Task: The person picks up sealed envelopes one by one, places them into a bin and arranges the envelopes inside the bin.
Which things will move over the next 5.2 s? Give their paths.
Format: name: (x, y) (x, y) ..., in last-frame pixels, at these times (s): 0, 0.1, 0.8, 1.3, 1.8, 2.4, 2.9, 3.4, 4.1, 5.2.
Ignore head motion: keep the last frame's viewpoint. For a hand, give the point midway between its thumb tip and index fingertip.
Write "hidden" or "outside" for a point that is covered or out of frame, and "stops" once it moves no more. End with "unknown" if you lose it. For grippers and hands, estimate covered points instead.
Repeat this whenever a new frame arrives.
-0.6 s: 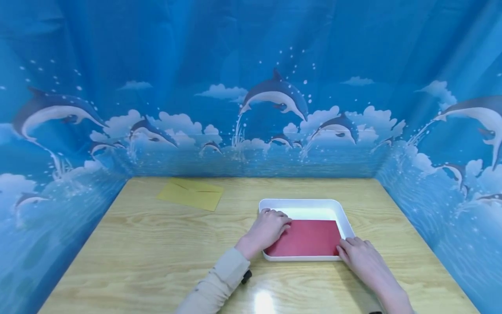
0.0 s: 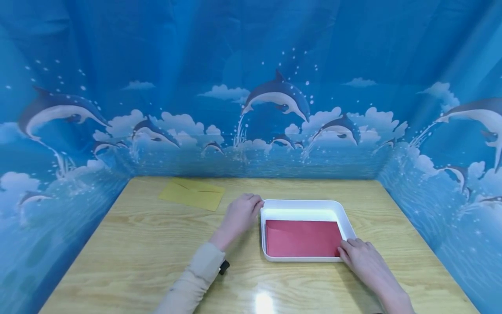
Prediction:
yellow envelope: (191, 194) (191, 194) (191, 194) (192, 193) (196, 203) (202, 210) (202, 210) (204, 213) (214, 228) (218, 237)
left hand: (262, 204) (255, 203) (213, 206) (211, 213) (222, 223) (220, 219) (204, 215) (207, 219) (216, 234) (219, 229)

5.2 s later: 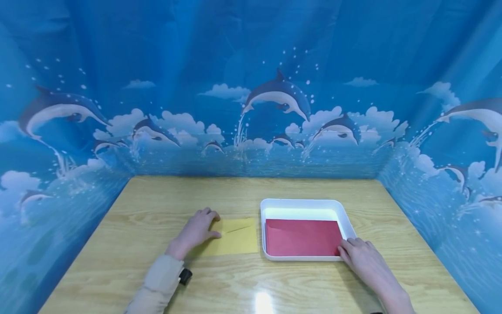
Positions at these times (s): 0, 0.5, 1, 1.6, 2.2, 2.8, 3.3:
yellow envelope: (219, 236) (217, 246) (213, 225) (236, 215) (276, 208) (300, 223) (303, 227)
left hand: (220, 228) (216, 235) (211, 209) (237, 198) (271, 194) (295, 205) (297, 210)

